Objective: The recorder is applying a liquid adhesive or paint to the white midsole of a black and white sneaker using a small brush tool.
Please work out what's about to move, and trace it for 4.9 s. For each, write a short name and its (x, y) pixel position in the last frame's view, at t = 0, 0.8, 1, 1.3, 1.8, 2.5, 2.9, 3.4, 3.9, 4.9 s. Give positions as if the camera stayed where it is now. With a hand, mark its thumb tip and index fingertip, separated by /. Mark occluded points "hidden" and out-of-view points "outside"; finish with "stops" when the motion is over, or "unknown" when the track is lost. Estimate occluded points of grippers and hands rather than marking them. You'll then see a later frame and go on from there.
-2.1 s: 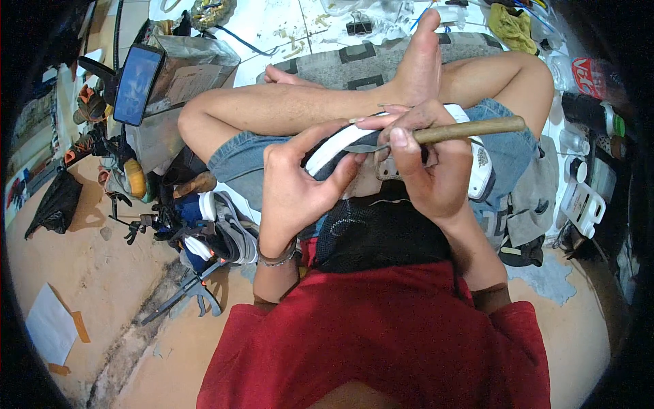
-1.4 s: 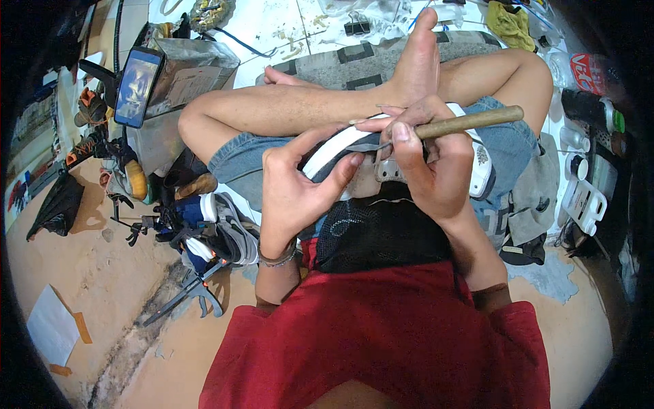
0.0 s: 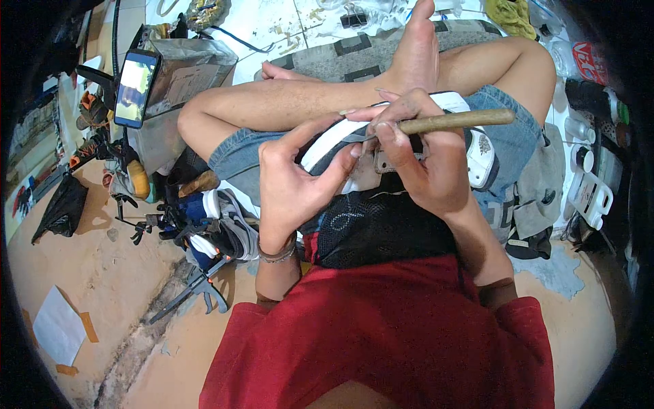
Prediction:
black and white sneaker: (384, 157) (401, 150) (407, 146) (396, 147) (392, 138) (395, 131) (388, 140) (382, 188) (409, 299) hidden
wooden-handled applicator tool: (431, 125) (481, 109) (526, 92) (440, 107) (449, 68) (484, 70) (497, 71) hidden hidden hidden
left hand: (354, 150)/(340, 122) (358, 135)/(340, 138) (322, 128)/(329, 120) (275, 93)/(289, 119) (349, 120)/(326, 95) (344, 107)/(316, 89) (340, 123)/(314, 101) (233, 96)/(257, 134) (304, 249)/(323, 179) (123, 335)/(125, 220)
right hand: (381, 126)/(381, 128) (480, 94)/(458, 79) (498, 95)/(468, 74) (411, 101)/(403, 92) (408, 52)/(403, 55) outside (482, 53)/(462, 56) (534, 266)/(528, 235) unknown

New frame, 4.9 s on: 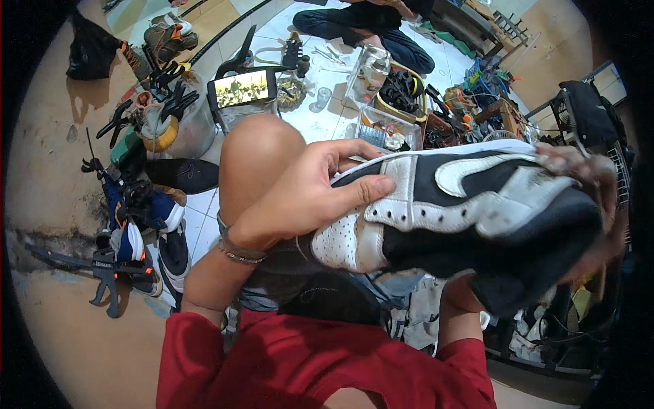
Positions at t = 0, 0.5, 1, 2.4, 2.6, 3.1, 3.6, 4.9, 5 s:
black and white sneaker: (450, 213) (375, 207) (372, 202) (367, 197) (367, 191) (368, 197) (370, 203) (348, 215) (347, 216)
wooden-handled applicator tool: (607, 240) (382, 90) (329, 89) (339, 77) (337, 77) (335, 86) (361, 53) (389, 183) (386, 187)
left hand: (394, 185)/(390, 173) (350, 200)/(344, 185) (347, 203)/(342, 195) (345, 200)/(341, 191) (347, 194)/(342, 185) (348, 195)/(344, 186) (348, 200)/(342, 189) (340, 203)/(334, 190) (338, 203)/(331, 188)
right hand: (625, 206)/(583, 172) (367, 83)/(368, 86) (324, 92)/(331, 89) (331, 78)/(337, 80) (324, 83)/(330, 81) (329, 88)/(335, 89) (364, 47)/(359, 53) (371, 181)/(372, 176) (371, 184)/(373, 180)

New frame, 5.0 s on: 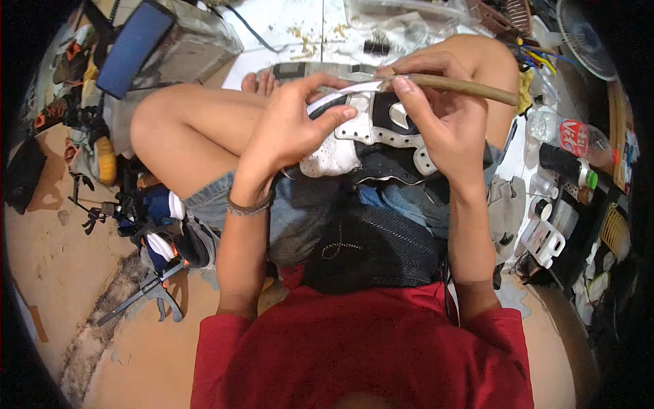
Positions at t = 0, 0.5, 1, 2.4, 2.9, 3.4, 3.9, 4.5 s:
black and white sneaker: (373, 129) (370, 134) (369, 136) (371, 141) stops
wooden-handled applicator tool: (431, 82) (415, 90) (400, 74) (413, 79) (405, 80) (413, 78) (406, 79) (419, 78)
left hand: (351, 113)/(335, 88) (347, 112)/(336, 89) (354, 116)/(347, 94) (358, 119)/(345, 91) (358, 122)/(347, 92) stops
right hand: (398, 82)/(400, 69) (382, 85)/(387, 85) (374, 80)/(372, 76) (392, 78)/(390, 78) (383, 83)/(383, 82) (392, 77)/(388, 76) (386, 81)/(383, 78) (398, 77)/(397, 77)

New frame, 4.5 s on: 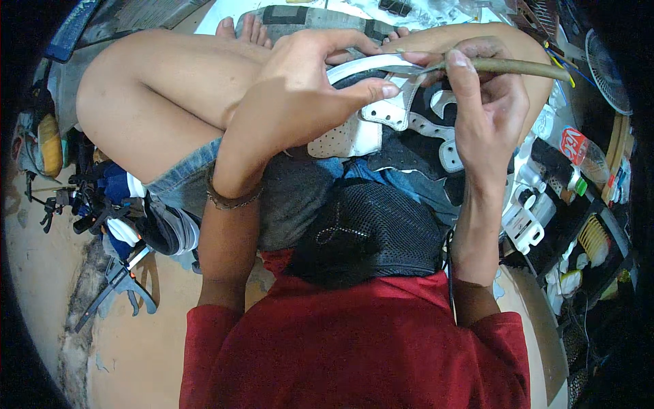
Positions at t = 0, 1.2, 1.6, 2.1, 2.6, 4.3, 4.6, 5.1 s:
black and white sneaker: (401, 120) (399, 120) (402, 121) (402, 126) (404, 128) (409, 126) stops
wooden-handled applicator tool: (480, 64) (476, 78) (486, 77) (478, 82) (490, 93) (501, 104) (494, 118) (487, 115)
left hand: (393, 94)/(374, 59) (386, 99)/(372, 60) (391, 102)/(377, 60) (379, 104)/(374, 67) (381, 107)/(374, 66) (391, 115)/(375, 75) (386, 123)/(376, 84) (377, 125)/(374, 86)
right hand: (456, 55)/(449, 53) (442, 65)/(442, 62) (457, 63)/(452, 63) (446, 69)/(446, 70) (463, 74)/(462, 73) (474, 85)/(479, 81) (466, 103)/(473, 96) (463, 100)/(471, 96)

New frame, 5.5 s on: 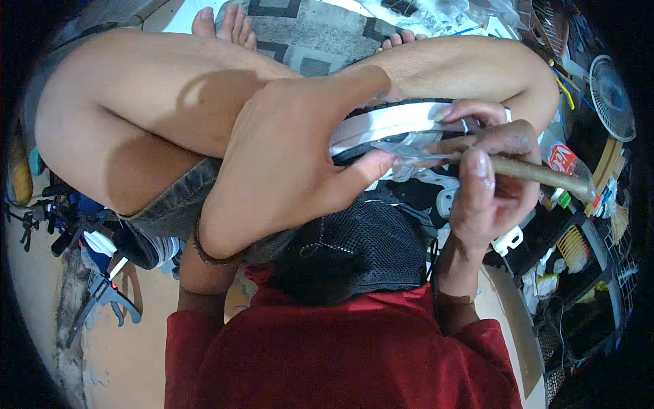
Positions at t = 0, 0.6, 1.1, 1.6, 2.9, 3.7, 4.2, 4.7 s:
wooden-handled applicator tool: (490, 164) (489, 165) (502, 162) (506, 174) (502, 162) (492, 167) (498, 161) (499, 161)
right hand: (468, 143)/(479, 138) (477, 144)/(487, 135) (481, 143)/(488, 136) (488, 152)/(496, 144) (483, 143)/(491, 136) (472, 142)/(482, 135) (473, 137)/(481, 130) (466, 140)/(481, 129)

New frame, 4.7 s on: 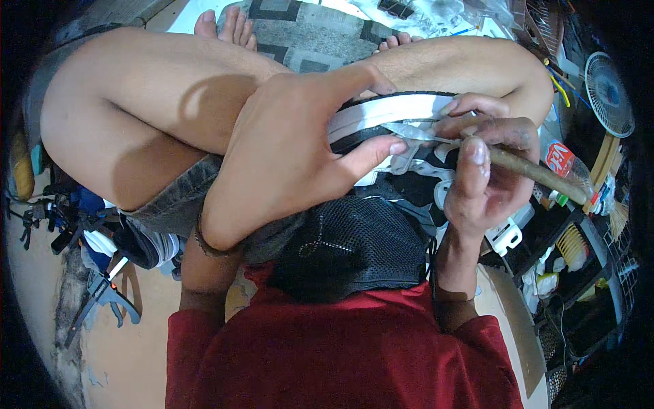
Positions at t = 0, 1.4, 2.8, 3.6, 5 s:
black and white sneaker: (411, 157) (411, 156) (434, 141) stops
wooden-handled applicator tool: (493, 154) (501, 195) (546, 89) hidden hidden
left hand: (379, 143)/(371, 100) (438, 172)/(430, 122) unknown
right hand: (460, 135)/(474, 124) (472, 176)/(495, 171) (521, 74)/(517, 66) unknown

